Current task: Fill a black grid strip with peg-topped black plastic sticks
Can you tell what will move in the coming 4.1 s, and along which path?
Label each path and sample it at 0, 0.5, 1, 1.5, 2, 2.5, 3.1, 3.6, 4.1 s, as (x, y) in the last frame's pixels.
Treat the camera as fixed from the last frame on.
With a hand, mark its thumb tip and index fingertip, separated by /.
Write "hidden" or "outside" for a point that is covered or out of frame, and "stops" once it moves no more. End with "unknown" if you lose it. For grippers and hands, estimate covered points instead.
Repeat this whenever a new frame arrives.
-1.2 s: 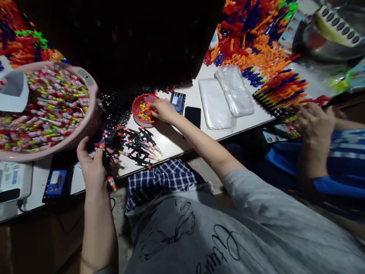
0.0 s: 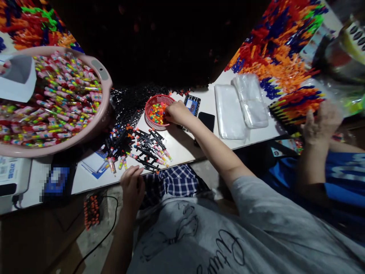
left hand: (142, 178)/(144, 169) (161, 167)/(159, 154) (162, 173)/(160, 158) (165, 166)/(165, 153) (158, 172)/(160, 159) (127, 159)/(121, 147) (126, 160)/(112, 151) (126, 159)/(114, 152) (131, 168)/(114, 158)
right hand: (168, 116)/(168, 116) (162, 153)/(160, 153) (172, 155)/(170, 156) (173, 122)/(168, 118) (166, 159)/(160, 152) (162, 157)/(158, 145) (156, 162)/(150, 150) (153, 143)/(145, 135) (135, 98)/(127, 98)

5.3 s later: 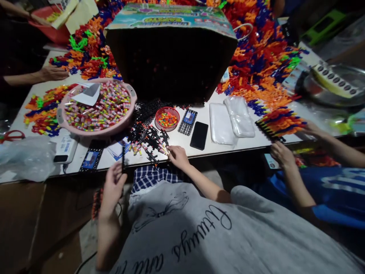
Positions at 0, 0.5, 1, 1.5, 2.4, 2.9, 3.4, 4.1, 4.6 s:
black grid strip: (123, 158) (169, 175) (170, 172) (181, 161) (181, 161) (182, 161) (182, 162) (182, 162) (176, 164)
black stick with orange tip and candy peg: (165, 145) (167, 141) (172, 141) (184, 131) (180, 136) (181, 135) (185, 137) (185, 139) (177, 140)
left hand: (124, 173)/(119, 163) (168, 181)/(169, 173) (172, 181)/(168, 173) (183, 169)/(179, 166) (184, 166)/(180, 164) (184, 166)/(180, 164) (185, 169)/(182, 164) (184, 171)/(182, 166) (176, 169)/(173, 165)
right hand: (170, 152)/(167, 148) (171, 149)/(171, 146) (180, 150)/(180, 149) (178, 143)/(178, 141) (174, 143)/(174, 143) (174, 143)/(173, 142) (177, 145)/(177, 143) (176, 145)/(178, 145) (171, 145)/(173, 146)

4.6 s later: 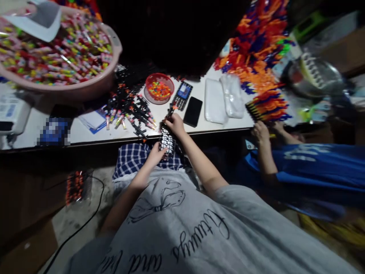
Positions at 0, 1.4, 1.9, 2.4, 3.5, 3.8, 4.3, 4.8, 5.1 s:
black grid strip: (167, 141) (165, 129) (166, 127) (168, 126) (163, 121) (164, 123) (161, 123) (161, 129) (161, 130)
black stick with orange tip and candy peg: (169, 115) (163, 109) (160, 103) (168, 111) (167, 97) (168, 98) (168, 102) stops
black stick with orange tip and candy peg: hidden hidden hidden (150, 106) (157, 106) (158, 106) (158, 109) (162, 107) (158, 111)
left hand: (167, 146)/(163, 142) (167, 142)/(164, 138) (169, 142)/(163, 138) (161, 138)/(156, 131) (168, 121)/(159, 111) (169, 125)/(164, 113) (166, 121)/(162, 110) (169, 106)/(165, 103) (164, 119)/(160, 110)
right hand: (162, 120)/(164, 121) (158, 126)/(154, 123) (152, 120)/(152, 118) (173, 125)/(172, 122) (167, 111)/(164, 110) (165, 110)/(163, 110) (165, 114)/(164, 113) stops

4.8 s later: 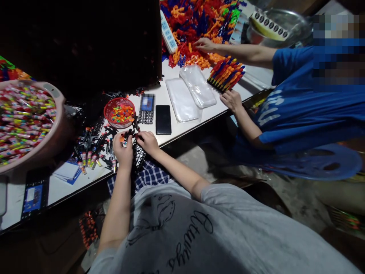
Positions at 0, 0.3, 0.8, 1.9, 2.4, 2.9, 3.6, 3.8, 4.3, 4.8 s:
black grid strip: (138, 153) (139, 154) (138, 154) (140, 160) (139, 157) (143, 154) (148, 150) (148, 151) (151, 151) (146, 153)
black stick with orange tip and candy peg: (136, 125) (135, 127) (133, 129) hidden hidden hidden (145, 131) (146, 131) (150, 134) (148, 135)
black stick with orange tip and candy peg: (128, 135) (128, 139) (130, 136) (128, 133) (125, 132) (123, 130) (142, 136) (143, 136) (142, 133) (140, 133)
left hand: (130, 135)/(126, 133) (135, 144)/(128, 138) (136, 148)/(129, 137) (132, 134)/(122, 124) (127, 130)/(127, 124) (126, 131)/(114, 122) (155, 159)/(149, 147) (147, 153)/(148, 146) (137, 132)/(136, 122) (137, 131)/(135, 126)
right hand: (136, 137)/(136, 136) (137, 139)/(136, 138) (136, 139)/(135, 137) (136, 139)/(137, 140) (136, 137)/(136, 142) (136, 137)/(135, 140) (143, 140)/(145, 139) (143, 140)/(144, 138) (146, 142)/(145, 131) (145, 140)/(142, 136)

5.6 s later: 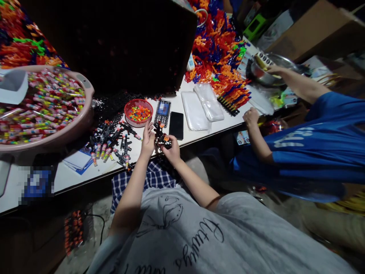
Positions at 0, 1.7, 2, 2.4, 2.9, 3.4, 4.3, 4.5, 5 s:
black grid strip: (161, 150) hidden (154, 141) (157, 142) (154, 145) (151, 150) (148, 147) stops
black stick with orange tip and candy peg: (165, 142) hidden (148, 124) (157, 125) (155, 120) (149, 124) (152, 123) (151, 124) (156, 126)
black stick with orange tip and candy peg: (159, 134) hidden (147, 121) (154, 122) (152, 119) (146, 123) (149, 122) (147, 123) (152, 124)
black stick with orange tip and candy peg: (131, 130) (129, 136) (136, 149) (144, 142) (136, 135) (147, 125) stops
right hand: (159, 144)/(161, 138) (135, 141)/(132, 141) (148, 153)/(146, 152) (147, 147)/(147, 147) (150, 140)/(147, 138) (148, 129)/(145, 126) (152, 132)/(148, 133) (152, 133)/(149, 130) (161, 148)/(154, 147)

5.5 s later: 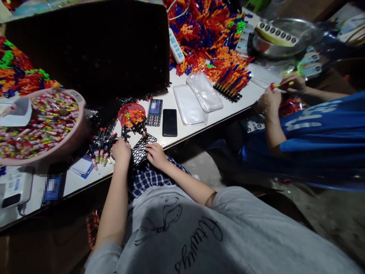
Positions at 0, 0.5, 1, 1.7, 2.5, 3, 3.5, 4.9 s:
black stick with orange tip and candy peg: (142, 126) (143, 130) (142, 132) (142, 130) (142, 130) (139, 131) (141, 131) (141, 134)
black stick with orange tip and candy peg: (137, 126) (138, 129) (137, 133) (138, 130) (138, 131) (135, 132) (137, 130) (138, 134)
black stick with orange tip and candy peg: (125, 135) (118, 142) (128, 138) (130, 134) stops
left hand: (127, 145)/(122, 139) (127, 144)/(127, 146) (138, 141)/(137, 142) (140, 140)/(138, 141) (141, 141)/(139, 145) (140, 135)/(132, 128) (139, 132)/(131, 127) (134, 132)/(133, 126)
right hand: (148, 154)/(143, 151) (148, 156)/(142, 153) (148, 158)/(141, 154) (147, 157)/(141, 154) (147, 157)/(141, 154) (143, 140)/(142, 134) (144, 139)/(143, 139) (144, 142)/(142, 140)

